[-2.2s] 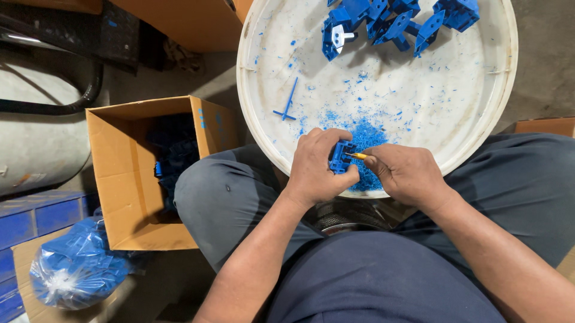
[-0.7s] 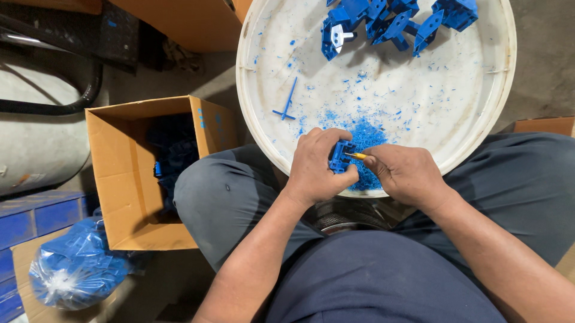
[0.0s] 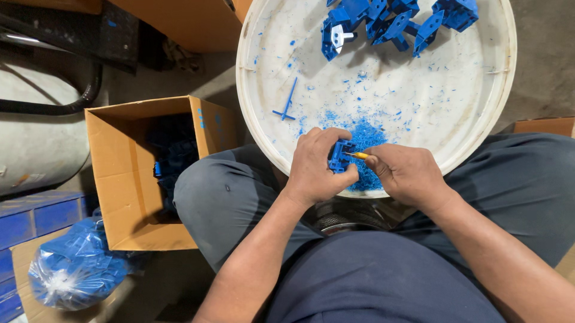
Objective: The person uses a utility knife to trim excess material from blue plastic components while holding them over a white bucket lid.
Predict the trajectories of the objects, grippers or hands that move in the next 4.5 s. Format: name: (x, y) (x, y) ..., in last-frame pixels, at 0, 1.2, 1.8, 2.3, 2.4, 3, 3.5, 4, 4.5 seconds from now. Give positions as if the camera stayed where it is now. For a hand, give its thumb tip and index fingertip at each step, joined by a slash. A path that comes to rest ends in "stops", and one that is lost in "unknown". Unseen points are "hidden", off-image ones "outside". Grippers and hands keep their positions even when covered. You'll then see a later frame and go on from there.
yellow utility knife: (362, 156) (357, 159) (358, 151) (353, 155) (353, 155) (350, 160) (358, 151) (362, 153) (361, 154)
left hand: (352, 166)/(349, 140) (352, 169)/(343, 142) (363, 165)/(340, 141) (366, 169)/(342, 142) (365, 170)/(342, 142) (362, 168)/(346, 147) (363, 164)/(342, 141) (363, 168)/(345, 140) (363, 168)/(348, 138)
right hand: (366, 159)/(366, 155) (361, 165)/(356, 150) (364, 155)/(360, 151) (360, 155)/(363, 164) (361, 157)/(362, 163) (359, 163)/(357, 165) (361, 159)/(357, 148) stops

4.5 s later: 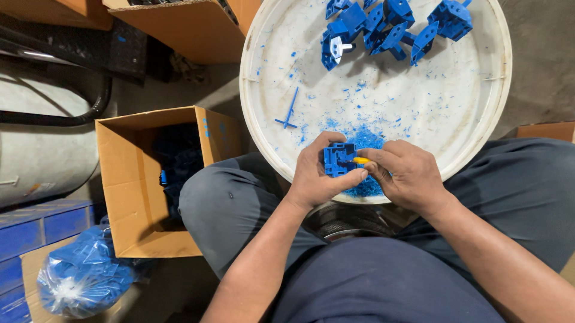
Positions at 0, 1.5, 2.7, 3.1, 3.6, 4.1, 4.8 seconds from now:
yellow utility knife: (362, 161) (361, 162) (358, 168) (354, 171) (353, 172) (375, 142) (391, 139)
blue plastic component: (339, 160) (340, 163) (337, 164) (337, 166) (337, 167) (333, 158) (363, 151)
left hand: (364, 174)/(349, 145) (360, 176)/(349, 150) (350, 182)/(347, 153) (349, 183)/(346, 153) (349, 184)/(347, 154) (355, 183)/(343, 140) (366, 168)/(354, 145)
right hand: (365, 167)/(361, 154) (361, 165)/(361, 160) (361, 174)/(359, 162) (358, 178)/(358, 166) (357, 180)/(358, 167) (381, 148)/(369, 142) (379, 147)/(377, 148)

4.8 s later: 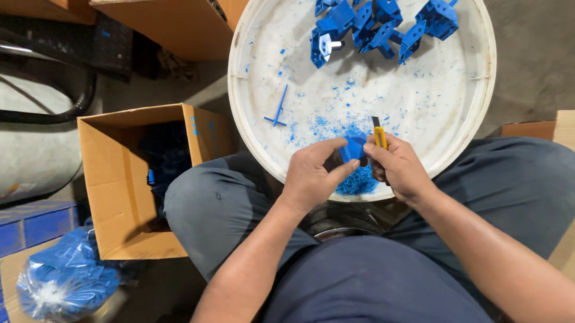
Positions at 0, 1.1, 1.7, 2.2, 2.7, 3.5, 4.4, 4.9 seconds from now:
yellow utility knife: (380, 137) (344, 69) (458, 39) (470, 6) (378, 113) (357, 124) (357, 124) (354, 133)
blue plastic component: (438, 19) (438, 19) (438, 19) (454, 5) (350, 106) (337, 119) (338, 125) (338, 125)
left hand: (356, 166)/(343, 143) (372, 129)/(377, 112) (358, 182)/(362, 159) (370, 136)/(361, 115) (341, 104)/(344, 96) (328, 95)/(330, 98) (332, 102)/(331, 100) (331, 104)/(330, 102)
right hand: (369, 145)/(367, 147) (320, 105)/(314, 71) (439, 52)/(446, 37) (444, 9)/outside (355, 123)/(360, 110) (343, 134)/(345, 116) (333, 162)/(356, 130) (330, 156)/(359, 143)

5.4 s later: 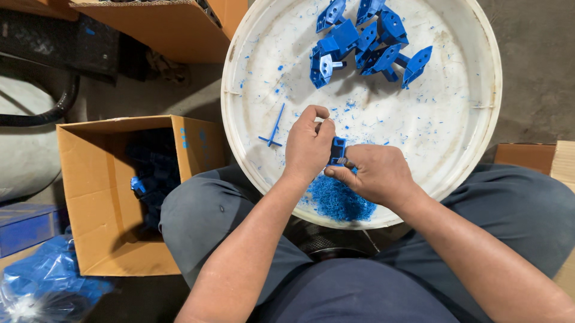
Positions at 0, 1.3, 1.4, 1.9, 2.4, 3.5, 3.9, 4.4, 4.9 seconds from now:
yellow utility knife: (350, 165) (357, 139) (359, 136) (356, 145) (353, 153) (352, 151) (352, 141) (351, 148) (351, 151)
blue plastic component: (336, 152) (335, 150) (335, 149) (336, 151) (333, 147) (336, 141) (328, 130) stops
left hand: (329, 121)/(329, 118) (332, 118)/(331, 138) (334, 117)/(332, 138) (337, 119)/(335, 139) (326, 114)/(325, 137) (329, 115)/(325, 136) (321, 131)/(321, 128) (322, 137)/(324, 132) (323, 129)/(325, 127)
right hand: (326, 174)/(350, 170) (329, 165)/(353, 145) (331, 163)/(357, 144) (330, 163)/(355, 150) (332, 155)/(355, 165) (331, 160)/(355, 160) (328, 156)/(353, 151) (325, 157)/(356, 162) (328, 155)/(355, 160)

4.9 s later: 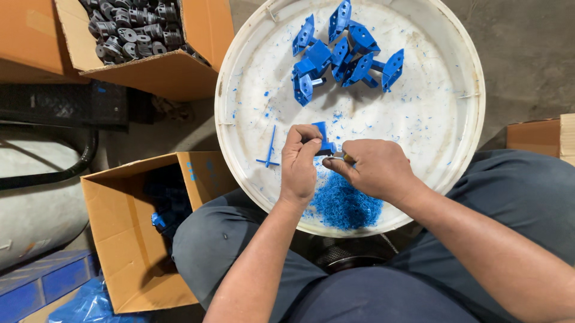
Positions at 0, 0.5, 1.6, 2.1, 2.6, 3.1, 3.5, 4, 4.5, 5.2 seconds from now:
blue plastic component: (323, 142) (328, 157) (328, 159) (328, 161) (329, 161) (327, 158) stops
left hand: (317, 141)/(318, 140) (327, 133)/(325, 147) (319, 131)/(321, 148) (321, 130)/(322, 149) (321, 131)/(322, 148) (317, 127)/(319, 147) stops
right hand: (326, 166)/(354, 167) (328, 180)/(353, 161) (327, 184)/(351, 155) (326, 197)/(347, 157) (326, 191)/(352, 164) (325, 186)/(345, 160) (325, 186)/(347, 166) (325, 190)/(348, 160) (326, 186)/(347, 159) (324, 187)/(350, 169)

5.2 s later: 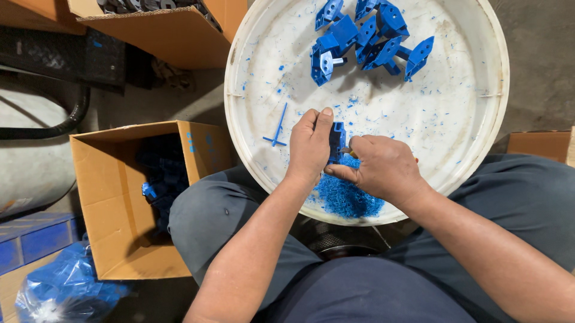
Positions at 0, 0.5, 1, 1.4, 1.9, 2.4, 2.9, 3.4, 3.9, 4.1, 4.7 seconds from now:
yellow utility knife: (352, 152) (353, 157) (355, 143) (354, 146) (362, 126) (364, 132) (362, 142) stops
blue plastic component: (337, 143) (334, 138) (328, 131) (329, 131) (335, 132) (342, 145) (333, 130) (335, 135) stops
left hand: (328, 110)/(329, 131) (319, 108)/(322, 126) (305, 110)/(312, 108) (306, 110)/(315, 109) (327, 107)/(330, 115) (339, 116)/(338, 129) (321, 100)/(324, 116) (323, 103)/(325, 119) (325, 103)/(326, 120) (324, 102)/(326, 119) (328, 103)/(324, 126)
right hand: (329, 174)/(357, 158) (329, 168)/(363, 169) (331, 154)/(355, 154) (333, 148)/(353, 158) (367, 119)/(358, 132) (357, 125)/(362, 128) (348, 153)/(354, 137) (335, 157)/(357, 142) (335, 156)/(357, 143) (336, 155)/(358, 142) (338, 156)/(355, 138)

